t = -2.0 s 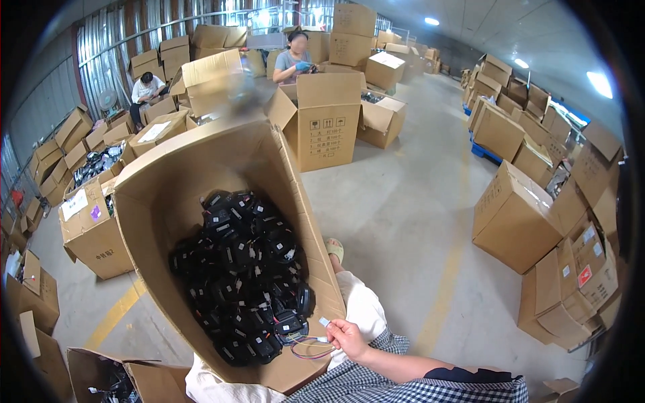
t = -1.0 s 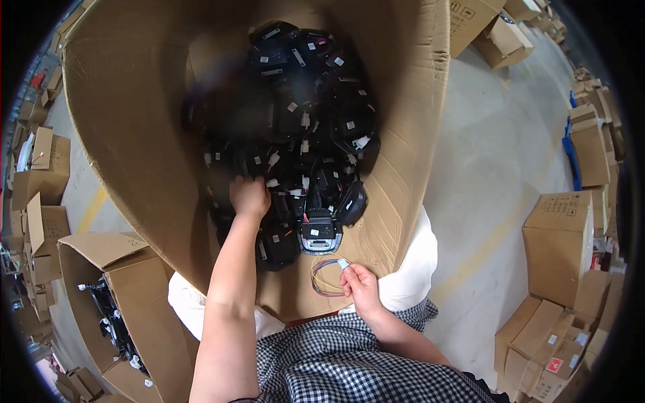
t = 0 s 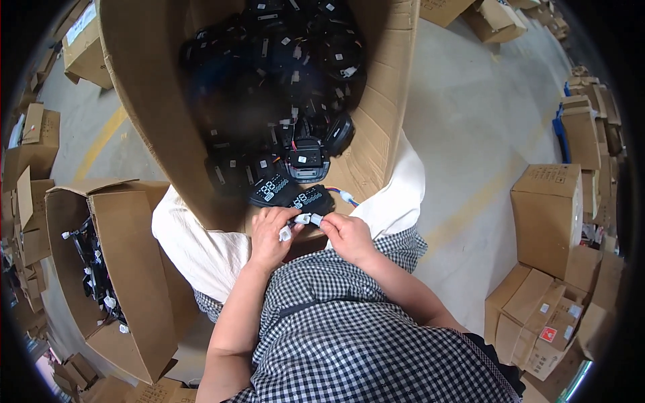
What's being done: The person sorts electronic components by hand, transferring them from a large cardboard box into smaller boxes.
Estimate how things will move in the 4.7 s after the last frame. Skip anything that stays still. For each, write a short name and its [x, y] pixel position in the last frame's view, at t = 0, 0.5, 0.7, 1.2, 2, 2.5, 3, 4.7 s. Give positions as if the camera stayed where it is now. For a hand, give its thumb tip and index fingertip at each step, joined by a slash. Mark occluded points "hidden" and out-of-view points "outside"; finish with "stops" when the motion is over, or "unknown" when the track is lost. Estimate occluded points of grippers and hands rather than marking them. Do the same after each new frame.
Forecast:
multicolored test cable with white plugs: [322, 222] [315, 223] [315, 227] [315, 237] [308, 243] [315, 183] [299, 202] [308, 241]
pair of black display units: [292, 195] [287, 194] [289, 197] [287, 199] [287, 200] [259, 189] [254, 188] [265, 197]
black display unit with white connector: [306, 160] [306, 160] [306, 160] [306, 160] [306, 160] [306, 160] [307, 160] [308, 203]
left hand: [299, 226]/[296, 213] [298, 226]/[296, 220] [301, 230]/[299, 222] [307, 227]/[300, 225] [300, 235]/[300, 222] [252, 220]/[248, 216] [282, 209]/[276, 189] [290, 251]/[298, 243]
right hand: [324, 222]/[325, 223] [319, 219]/[319, 228] [319, 224]/[319, 232] [317, 231]/[318, 239] [317, 251]/[317, 249] [304, 140]/[303, 145] [298, 195]/[299, 195] [316, 241]/[318, 238]

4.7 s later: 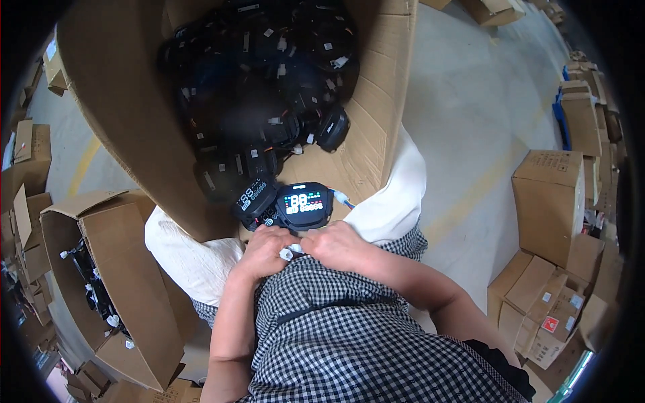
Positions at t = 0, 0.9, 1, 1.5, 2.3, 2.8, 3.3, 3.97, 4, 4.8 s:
multicolored test cable with white plugs: [304, 247] [282, 184] [287, 179] [303, 213] [313, 247] [312, 255] [308, 259] [323, 252] [322, 250] [298, 229]
pair of black display units: [258, 203] [239, 198] [247, 195] [240, 215] [247, 225] [240, 227] [236, 222] [244, 217] [245, 216] [90, 322]
black display unit with white connector: [303, 206] [255, 187] [263, 187] hidden hidden hidden hidden hidden hidden hidden
black display unit with white connector: hidden hidden hidden [306, 211] [296, 219] [287, 217] [279, 214] [274, 227] [273, 227] [92, 323]
left hand: [287, 257]/[295, 248] [262, 224]/[260, 214] [268, 220]/[264, 211] [283, 234]/[283, 217] [289, 243]/[285, 237] [287, 256]/[288, 243] [291, 268]/[294, 256] [284, 223]/[281, 210] [281, 209]/[275, 196] [100, 288]/[89, 288]
right hand: [313, 246]/[315, 243] [272, 143]/[271, 144] [282, 139]/[280, 140] [290, 226]/[286, 218] [316, 240]/[316, 248] [318, 241]/[320, 252] [311, 253]/[314, 260] [335, 235]/[334, 237] [343, 234]/[342, 235] [318, 233]/[313, 240]

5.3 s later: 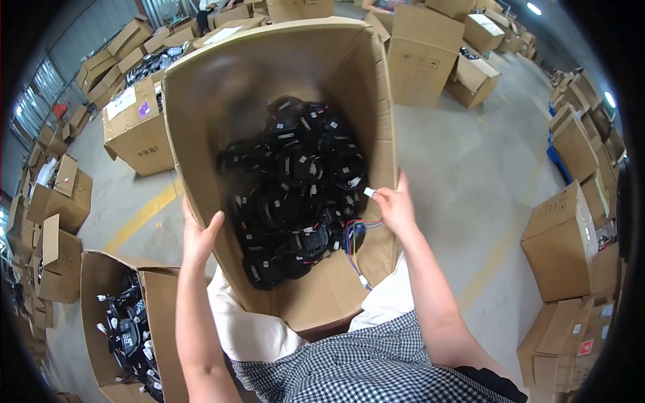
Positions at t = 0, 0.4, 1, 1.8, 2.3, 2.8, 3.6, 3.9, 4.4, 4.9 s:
large open cardboard box: [285, 176] [282, 174] [275, 156] [297, 130] [295, 126] [302, 147] [293, 179] [280, 175] [293, 227] [293, 227]
multicolored test cable with white plugs: [355, 237] [373, 277] [367, 284] hidden hidden [370, 273] [366, 247] [362, 238] [327, 290] [321, 309]
black display unit with white connector: hidden hidden hidden hidden hidden hidden hidden hidden [304, 274] [291, 291]
left hand: [215, 217]/[192, 193] [213, 294]/[197, 277] [268, 149]/[262, 136] [299, 126]/[294, 114] [316, 124]/[314, 109] [306, 174]/[302, 164] [272, 261]/[268, 247] [262, 264]/[249, 254] [290, 291]/[283, 268] [306, 329]/[312, 312]
right hand: [376, 195]/[376, 193] [396, 259]/[395, 260] [381, 270]/[384, 269] [372, 262]/[396, 249] [373, 264]/[384, 255] [387, 262]/[390, 257] [388, 203]/[390, 200] [383, 189]/[386, 186] [328, 284]/[324, 273] [325, 324]/[320, 321]

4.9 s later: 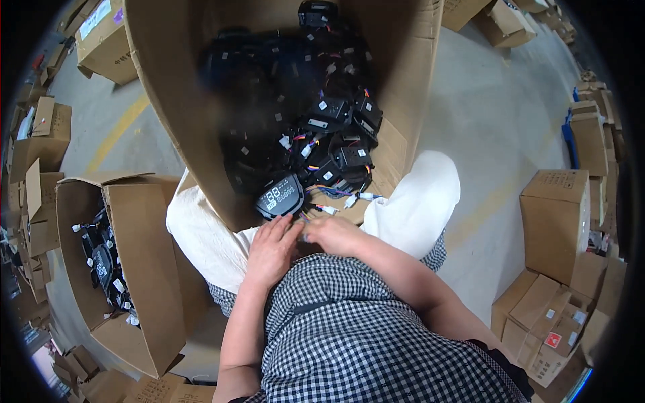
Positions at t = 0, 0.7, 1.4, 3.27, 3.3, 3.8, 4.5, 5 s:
multicolored test cable with white plugs: [312, 220] [358, 235] [325, 229] [324, 229] [323, 231] [320, 238] [318, 213] [345, 208]
black display unit with white connector: [279, 196] [279, 197] [272, 202] [274, 218] [274, 218] [273, 220] [266, 213] [265, 215]
black display unit with white connector: hidden hidden hidden [308, 207] [308, 207] [308, 210] [299, 209] [289, 203]
black display unit with white connector: hidden hidden hidden hidden hidden hidden [297, 171] [319, 201]
left hand: [294, 245]/[303, 224] [287, 249]/[298, 233] [293, 235]/[295, 227] [305, 246]/[302, 237] [306, 246]/[303, 236] [305, 255]/[304, 243] [296, 233]/[288, 228] [310, 237]/[309, 218]
right hand: [315, 239]/[310, 235] [389, 239]/[390, 244] [320, 235]/[321, 239] [325, 240]/[330, 242] [323, 240]/[328, 243] [313, 246]/[320, 250] [301, 174]/[302, 171] [309, 243]/[305, 237]

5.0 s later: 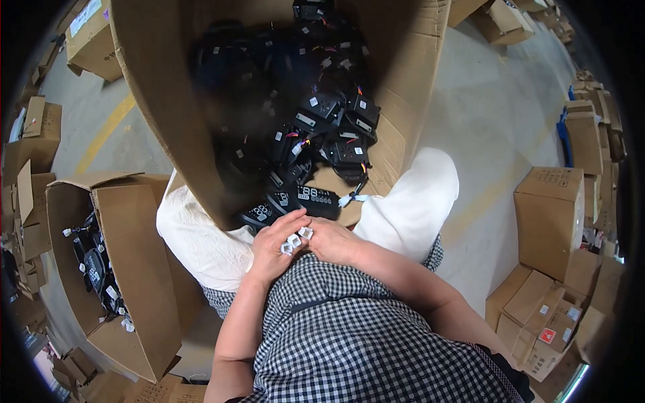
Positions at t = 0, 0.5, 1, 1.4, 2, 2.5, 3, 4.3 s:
multicolored test cable with white plugs: [341, 207] [322, 228] [317, 234] [337, 220] [334, 205] [326, 204] [334, 205] [310, 228]
black display unit with white connector: [314, 200] [309, 197] [302, 197] [300, 194] [293, 198] [268, 193] [268, 195] hidden
black display unit with white connector: hidden hidden hidden hidden [330, 166] [311, 198] stops
left hand: [306, 237]/[305, 218] [300, 236]/[299, 222] [296, 246]/[299, 232] [290, 226]/[283, 220] [281, 225]/[272, 223] [288, 234]/[285, 223] [295, 236]/[290, 224] [288, 228]/[283, 217]
right hand: [305, 243]/[301, 237] [316, 229]/[318, 240] [310, 235]/[314, 248] [351, 197]/[351, 194] [332, 191]/[335, 190] [291, 241]/[284, 230] [293, 247]/[288, 235] [311, 236]/[312, 246]

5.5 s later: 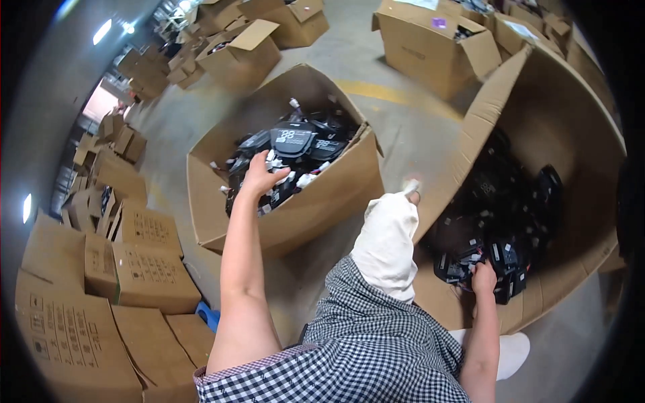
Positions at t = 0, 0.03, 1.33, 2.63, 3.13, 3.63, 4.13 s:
multicolored test cable with white plugs: [466, 282] [466, 282] [453, 305] [456, 307] [466, 282] [447, 316] [436, 314]
black display unit with white connector: hidden hidden [454, 246] [445, 282] [436, 279] [426, 275] [424, 277]
black display unit with white connector: hidden hidden [485, 264] [485, 264] [482, 274] [445, 290] [443, 291]
left hand: [282, 170]/[264, 152] [282, 169]/[261, 151] [452, 281]/[464, 272] [425, 295]/[427, 290] [432, 286]/[437, 274] [425, 310]/[432, 306] [420, 317]/[419, 316]
right hand: [475, 269]/[477, 268] [475, 268]/[477, 268] [440, 328]/[436, 326] [471, 291]/[466, 299] [469, 275]/[466, 272] [447, 320]/[444, 319] [436, 322]/[438, 319]

